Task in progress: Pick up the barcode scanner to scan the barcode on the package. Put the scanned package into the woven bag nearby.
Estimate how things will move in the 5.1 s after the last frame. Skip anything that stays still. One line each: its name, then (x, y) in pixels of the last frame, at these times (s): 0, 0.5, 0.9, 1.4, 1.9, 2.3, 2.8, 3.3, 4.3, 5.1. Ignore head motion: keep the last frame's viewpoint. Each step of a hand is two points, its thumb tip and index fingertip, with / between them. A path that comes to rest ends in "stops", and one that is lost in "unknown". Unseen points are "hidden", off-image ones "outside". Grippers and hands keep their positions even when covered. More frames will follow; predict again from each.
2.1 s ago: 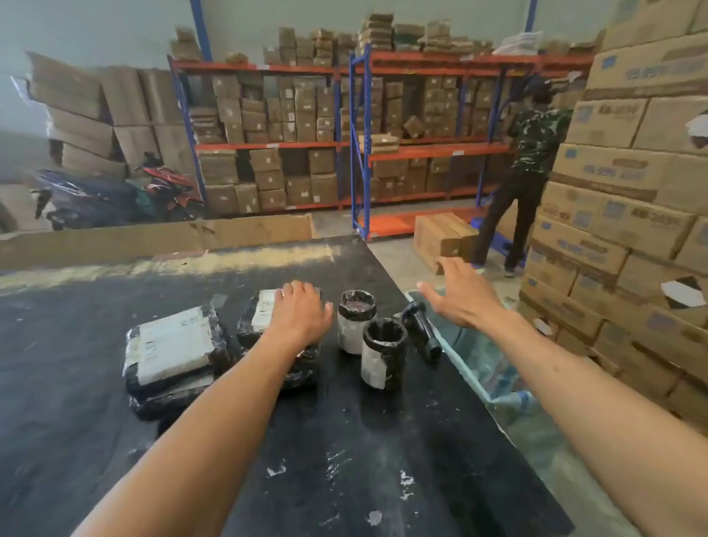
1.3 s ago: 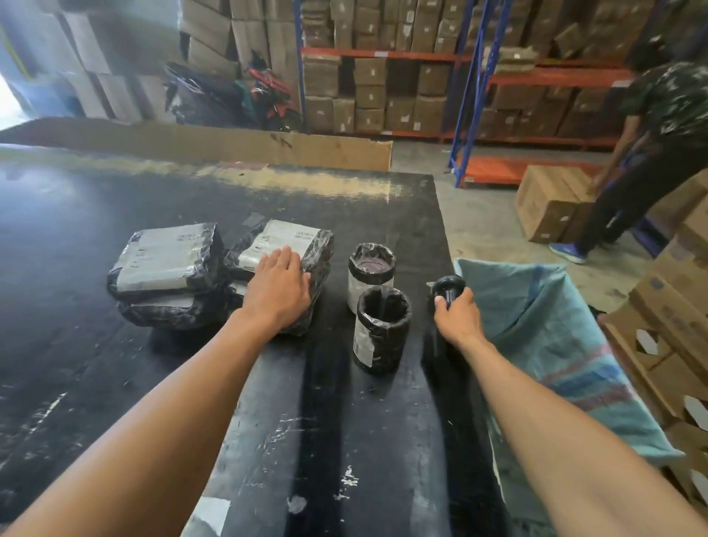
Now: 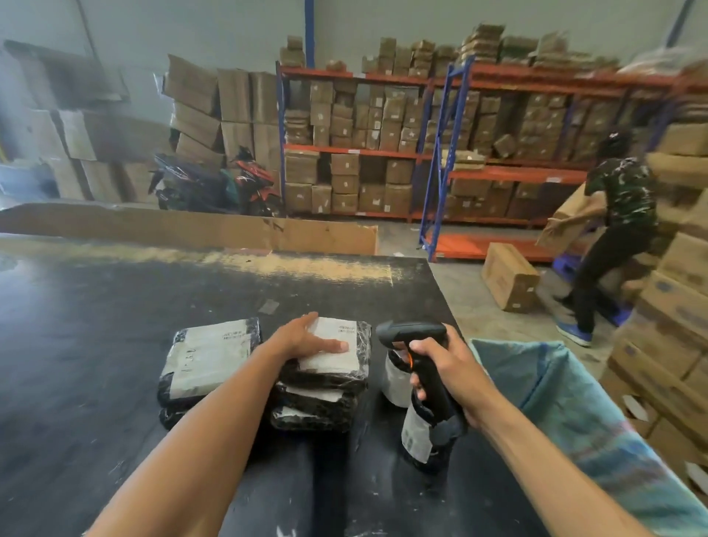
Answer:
black handheld barcode scanner: (426, 371) (411, 385) (398, 393) (385, 404) (391, 408) (382, 484) (355, 528) (346, 503) stops
flat black-wrapped package with white label: (327, 349) (334, 359) (328, 368) (310, 363) (314, 365) (294, 341) (287, 372) (400, 360) (554, 397) (478, 436)
left hand: (348, 343)/(316, 312) (342, 353)/(336, 318) (334, 373)/(326, 328) (318, 367)/(304, 323) (322, 372)/(309, 328) (297, 342)/(273, 303) (293, 374)/(272, 332) (389, 338)/(379, 313) (514, 389)/(488, 369) (498, 395)/(485, 370)
right hand: (410, 342)/(415, 330) (393, 335)/(403, 336) (379, 327)/(400, 327) (364, 342)/(381, 332) (373, 342)/(393, 331) (351, 413)/(376, 415) (321, 455)/(372, 437) (418, 365)/(448, 316) (560, 401)/(570, 375) (481, 437)/(487, 419)

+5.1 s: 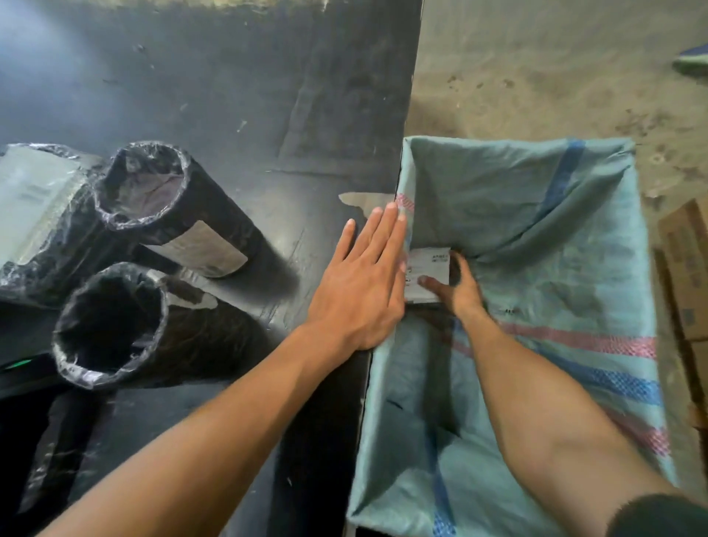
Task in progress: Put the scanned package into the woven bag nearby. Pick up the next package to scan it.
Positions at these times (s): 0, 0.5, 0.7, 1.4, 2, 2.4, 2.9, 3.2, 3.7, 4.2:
black handheld barcode scanner: (22, 426) (22, 426) (22, 426) (22, 426) (22, 426) (22, 426) (22, 426) (22, 426) (21, 454) outside
flat black-wrapped package with white label: (39, 216) (39, 216) (39, 216) (39, 216) (39, 216) (39, 216) (39, 216) (39, 216) (49, 228) (48, 230)
left hand: (399, 261)/(397, 210) (400, 264)/(397, 214) (399, 263)/(396, 213) (399, 260)/(397, 212) (407, 271)/(394, 222) (320, 323)/(322, 289) outside outside outside/(9, 179) outside
right hand: (419, 283)/(447, 256) (420, 288)/(437, 263) (410, 294)/(426, 272) (421, 303)/(440, 284) (448, 319)/(480, 293) (427, 328)/(487, 303) outside outside/(19, 315) outside/(37, 352) outside

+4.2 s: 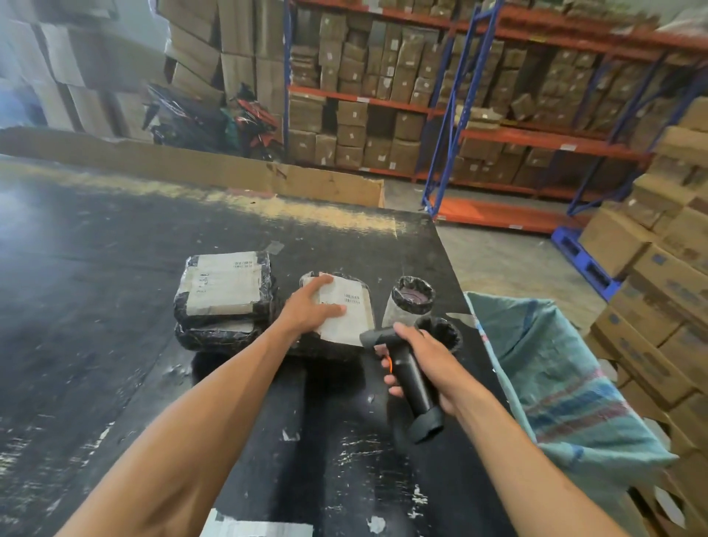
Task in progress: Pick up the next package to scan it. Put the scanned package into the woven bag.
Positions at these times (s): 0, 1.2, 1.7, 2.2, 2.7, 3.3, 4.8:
black handheld barcode scanner: (406, 374) (408, 333) (399, 381) (363, 435) (360, 424) stops
flat black-wrapped package with white label: (337, 311) (329, 304) (316, 293) (300, 296) (360, 279) (555, 305) (477, 439)
left hand: (344, 309)/(332, 280) (345, 306)/(326, 265) (330, 294)/(311, 256) (313, 298)/(290, 259) (370, 282)/(348, 240) (541, 281)/(533, 260) (500, 361)/(487, 339)
right hand: (390, 325)/(378, 349) (387, 280)/(400, 275) (361, 335)/(378, 325) (324, 392)/(347, 381) (411, 300)/(424, 276) (554, 311)/(571, 273) (480, 440)/(489, 414)

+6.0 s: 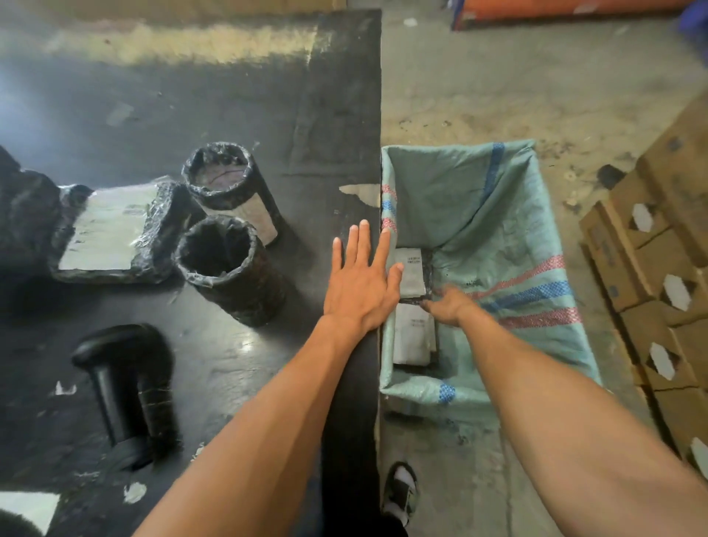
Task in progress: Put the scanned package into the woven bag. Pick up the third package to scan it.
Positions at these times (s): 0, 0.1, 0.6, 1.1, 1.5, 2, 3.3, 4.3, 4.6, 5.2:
black handheld barcode scanner: (116, 390) (116, 390) (116, 390) (116, 390) (116, 390) (114, 385) (93, 339) (31, 324) (19, 352) (66, 381)
flat black-wrapped package with white label: (120, 230) (120, 230) (120, 230) (120, 230) (120, 230) (112, 278) (71, 288) (6, 284) outside outside
left hand: (397, 262)/(383, 227) (406, 267)/(384, 228) (378, 238)/(362, 203) (81, 157)/(71, 142) (115, 246)/(118, 218) (109, 275)/(108, 273) (81, 290)/(46, 235) (28, 278)/outside outside outside
right hand: (420, 303)/(441, 290) (423, 299)/(450, 286) (416, 249)/(472, 228) (96, 179)/(153, 125) (40, 343)/(137, 301) (55, 360)/(74, 324) outside/(63, 257) outside/(29, 220) outside/(2, 250) outside/(60, 316)

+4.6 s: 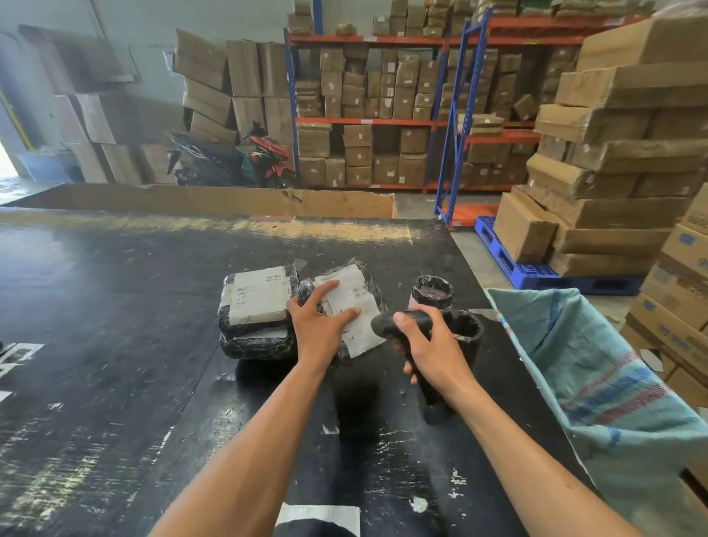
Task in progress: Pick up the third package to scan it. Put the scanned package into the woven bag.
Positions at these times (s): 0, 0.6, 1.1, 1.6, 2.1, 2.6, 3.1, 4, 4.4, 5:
black handheld barcode scanner: (415, 357) (345, 418) stops
flat black-wrapped package with white label: (343, 310) (289, 269) (326, 273) (525, 283) (596, 337) (521, 366) (500, 371) (502, 376) (502, 376) hidden
left hand: (361, 309)/(343, 284) (301, 264)/(268, 242) (336, 271)/(306, 248) (515, 260)/(504, 249) (533, 315)/(512, 305) (524, 344)/(510, 324) (522, 346)/(507, 326) (524, 346)/(508, 327) (525, 347)/(509, 327) (542, 328)/(524, 320)
right hand: (396, 314)/(403, 307) (312, 382)/(333, 373) (385, 300)/(391, 295) (535, 287)/(546, 244) (596, 335)/(605, 310) (520, 364)/(523, 350) (501, 370)/(505, 360) (510, 376)/(519, 368) (535, 355)/(545, 350) (561, 328)/(574, 320)

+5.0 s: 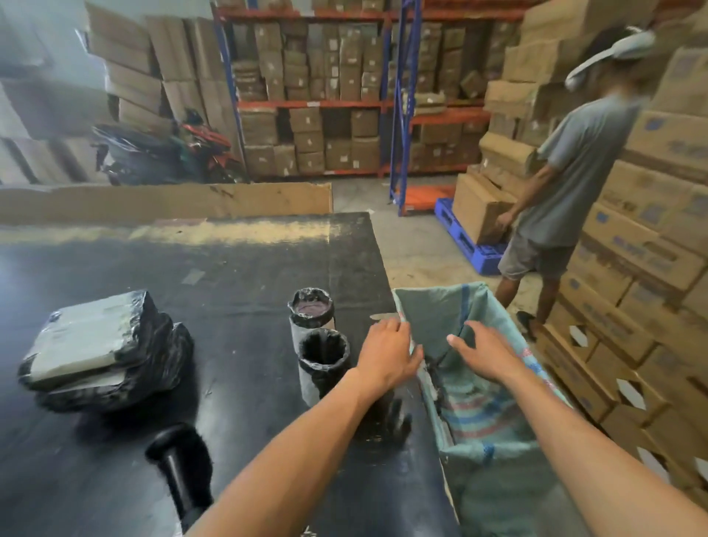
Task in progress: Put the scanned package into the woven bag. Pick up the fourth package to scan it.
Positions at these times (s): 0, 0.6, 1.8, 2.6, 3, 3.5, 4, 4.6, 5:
black handheld barcode scanner: (177, 471) (177, 471) (194, 443) (161, 373) (144, 394) (162, 390) (189, 398) (202, 480) (202, 487)
thick black-wrapped package with white label: (91, 338) (91, 338) (123, 331) (123, 361) (118, 368) (127, 365) (122, 356) (97, 357) (108, 355)
left hand: (419, 342)/(405, 331) (188, 305)/(175, 293) (119, 333)/(84, 307) (113, 367)/(80, 330) (105, 376)/(70, 339) (114, 373)/(81, 333) (109, 365)/(76, 328) (77, 363)/(32, 333) (87, 360)/(50, 325)
right hand: (447, 336)/(467, 322) (240, 316)/(266, 294) (176, 422)/(188, 411) (137, 318)/(171, 306) (122, 335)/(151, 320) (139, 333)/(176, 315) (164, 343)/(202, 326) (171, 424)/(212, 405) (178, 415)/(223, 386)

